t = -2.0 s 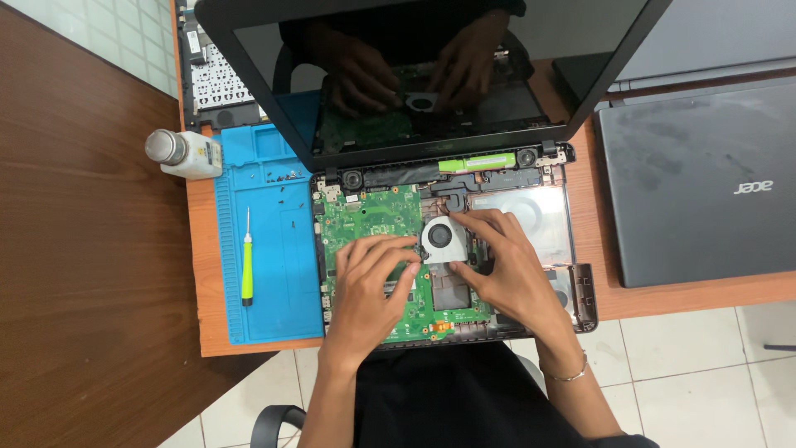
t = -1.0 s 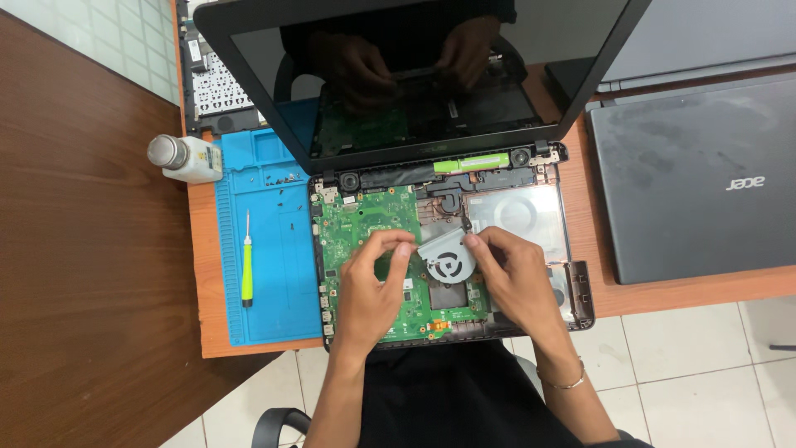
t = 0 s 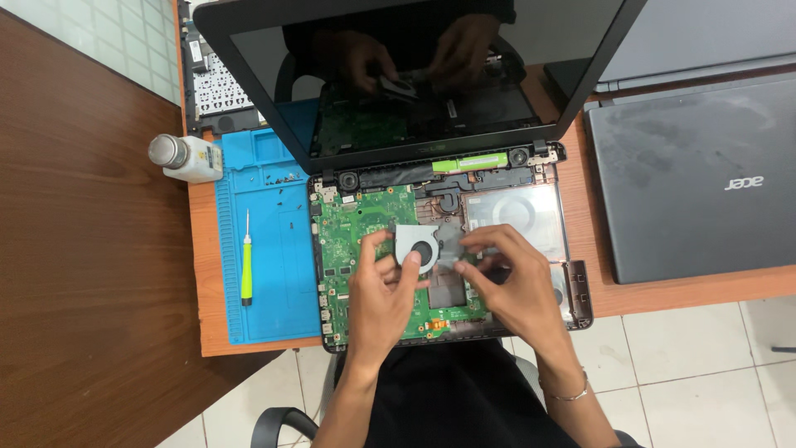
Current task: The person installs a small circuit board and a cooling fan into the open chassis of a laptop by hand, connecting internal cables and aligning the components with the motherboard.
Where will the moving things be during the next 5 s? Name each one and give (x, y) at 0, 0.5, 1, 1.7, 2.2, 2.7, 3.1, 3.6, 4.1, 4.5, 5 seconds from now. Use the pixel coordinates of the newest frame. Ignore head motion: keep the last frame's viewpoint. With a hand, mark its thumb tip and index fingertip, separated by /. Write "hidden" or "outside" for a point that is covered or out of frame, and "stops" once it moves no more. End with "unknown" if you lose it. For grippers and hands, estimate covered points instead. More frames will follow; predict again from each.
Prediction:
silver laptop cooling fan: (417, 249) (412, 265) (405, 261) (436, 249) (438, 245) (442, 254) (439, 251) (440, 256) (448, 261) (444, 253) (440, 252)
left hand: (416, 253)/(400, 233) (395, 256)/(396, 253) (388, 255)/(385, 226) (416, 244)/(414, 227) (420, 241)/(416, 224) (417, 244)/(417, 233) (417, 238)/(415, 222) (419, 235)/(413, 223) (438, 240)/(435, 239) (425, 253)/(417, 229) (418, 250)/(413, 233)
right hand: (455, 265)/(459, 242) (464, 230)/(454, 204) (451, 219)/(424, 210) (460, 212)/(455, 205) (459, 213)/(453, 204) (464, 210)/(458, 203) (465, 225)/(451, 211) (465, 257)/(437, 210) (457, 253)/(448, 231) (456, 241)/(450, 224) (470, 225)/(452, 219)

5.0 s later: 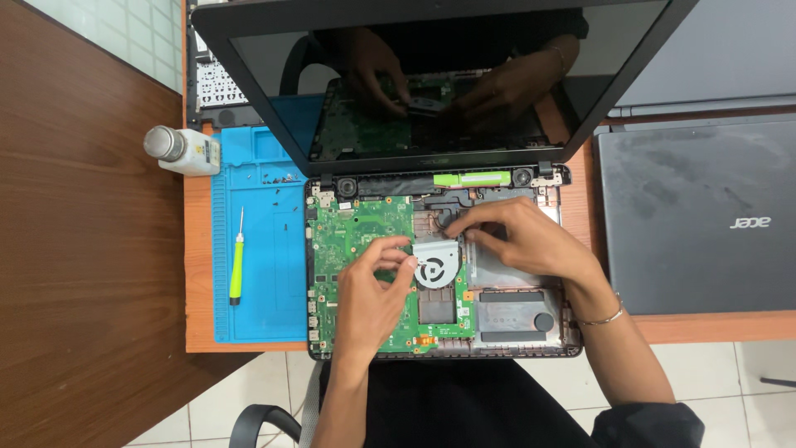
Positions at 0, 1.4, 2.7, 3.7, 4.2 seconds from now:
left hand: (413, 259)/(409, 241) (411, 256)/(409, 239) (400, 276)/(398, 254) (404, 250)/(406, 242) (406, 251)/(408, 248)
right hand: (468, 237)/(450, 229) (459, 261)/(446, 232) (461, 284)/(444, 246) (452, 248)/(445, 228) (452, 262)/(455, 246)

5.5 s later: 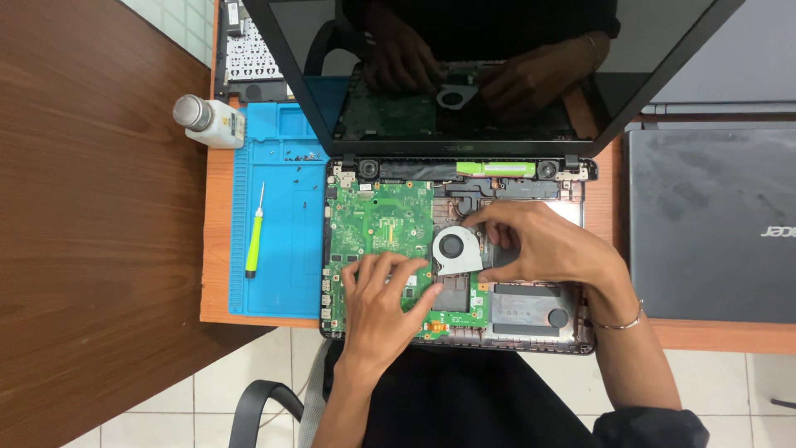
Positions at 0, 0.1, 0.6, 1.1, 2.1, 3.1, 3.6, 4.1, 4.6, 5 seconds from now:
silver laptop cooling fan: (455, 250) (456, 250) (454, 244) (454, 244) (442, 239) (443, 236) (444, 239) (455, 239) (454, 230) (453, 228)
left hand: (437, 289)/(421, 265) (433, 285)/(422, 265) (429, 272)/(425, 262) (435, 270)/(429, 258) (424, 263)/(419, 256) (421, 258)/(417, 249) (421, 260)/(418, 253) (428, 258)/(427, 251) (427, 255)/(426, 248) (427, 251)/(425, 245)
right hand: (484, 289)/(467, 227) (486, 290)/(466, 225) (491, 288)/(463, 218) (490, 290)/(466, 221) (483, 265)/(475, 213) (490, 232)/(463, 218) (478, 217)/(481, 211) (495, 194)/(498, 191) (490, 200)/(486, 178) (488, 215)/(476, 214)

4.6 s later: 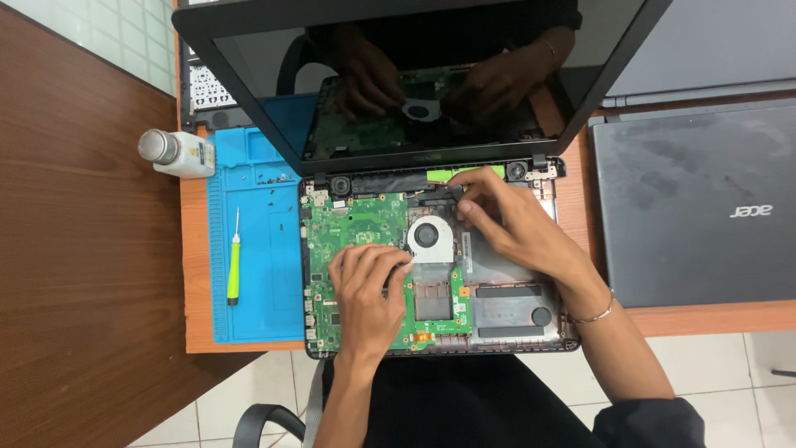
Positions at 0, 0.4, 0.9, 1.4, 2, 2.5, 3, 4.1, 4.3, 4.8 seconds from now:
silver laptop cooling fan: (430, 239) (429, 236) (423, 235) (425, 240) (423, 250) (427, 256) (421, 247) (425, 246) stops
left hand: (407, 265)/(404, 259) (406, 261)/(403, 256) (406, 261)/(401, 255) (412, 276)/(410, 268) (406, 250)/(400, 219) (407, 253)/(405, 247) (404, 254)/(397, 255) (422, 264)/(412, 269) (424, 266)/(402, 250) (428, 275)/(402, 249)
right hand: (462, 207)/(456, 184) (462, 221)/(450, 221) (453, 254)/(454, 235) (455, 259)/(457, 237) (453, 249)/(448, 235) (454, 232)/(442, 215) (461, 254)/(458, 231) (449, 280)/(450, 229) (452, 275)/(448, 227) (458, 273)/(440, 226)

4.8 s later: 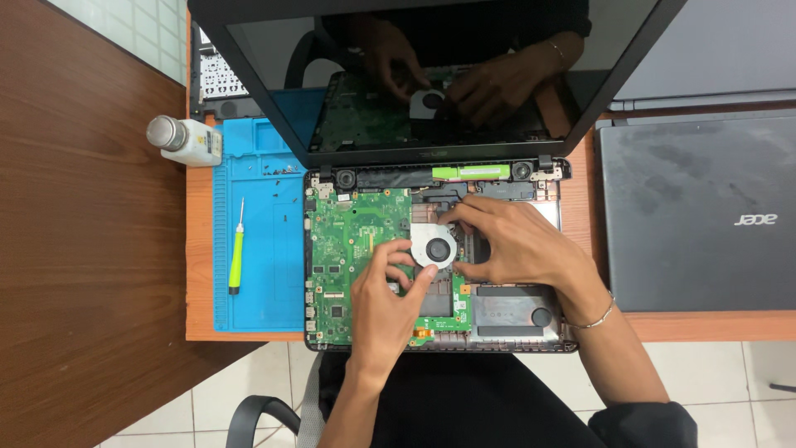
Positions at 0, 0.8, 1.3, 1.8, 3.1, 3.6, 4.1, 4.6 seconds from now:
silver laptop cooling fan: (433, 245) (435, 244) (429, 250) (435, 248) (436, 256) (439, 271) (436, 262) (432, 256)
left hand: (433, 271)/(408, 244) (423, 256)/(403, 227) (415, 262)/(412, 248) (410, 258)/(411, 251) (430, 269)/(422, 230) (426, 288)/(435, 271) (415, 294)/(434, 274) (419, 289)/(430, 267)
right hand: (462, 269)/(447, 222) (456, 282)/(445, 220) (451, 272)/(449, 219) (456, 256)/(456, 229) (458, 250)/(453, 238) (473, 219)/(466, 213) (465, 235)/(459, 225) (475, 249)/(474, 239)

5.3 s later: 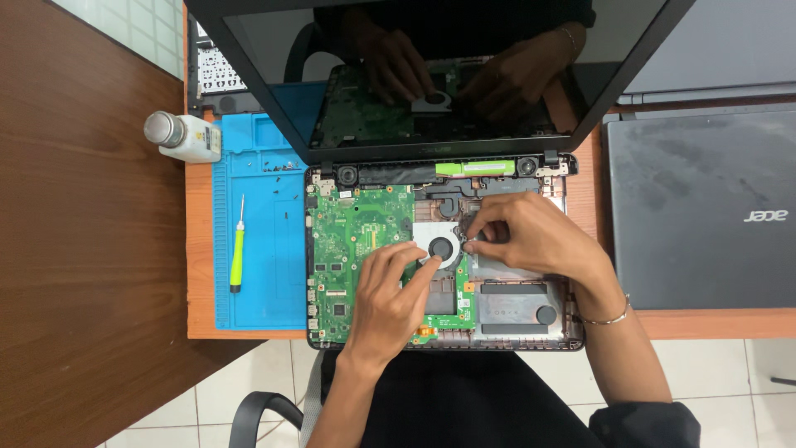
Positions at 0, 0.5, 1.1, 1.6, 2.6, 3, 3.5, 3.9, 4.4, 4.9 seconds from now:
left hand: (425, 279)/(436, 259) (436, 278)/(419, 224) (436, 282)/(413, 225) (435, 278)/(410, 222) (433, 277)/(411, 223) (429, 268)/(415, 222) (430, 269)/(415, 218) (415, 250)/(403, 218) (417, 243)/(413, 218) (410, 251)/(408, 239)
right hand: (470, 251)/(473, 236) (474, 245)/(474, 235) (477, 244)/(474, 235) (477, 243)/(472, 234) (472, 250)/(472, 234) (471, 251)/(469, 235) (470, 246)/(470, 233) (469, 245)/(470, 233) (466, 243)/(468, 233) (462, 240)/(459, 225)

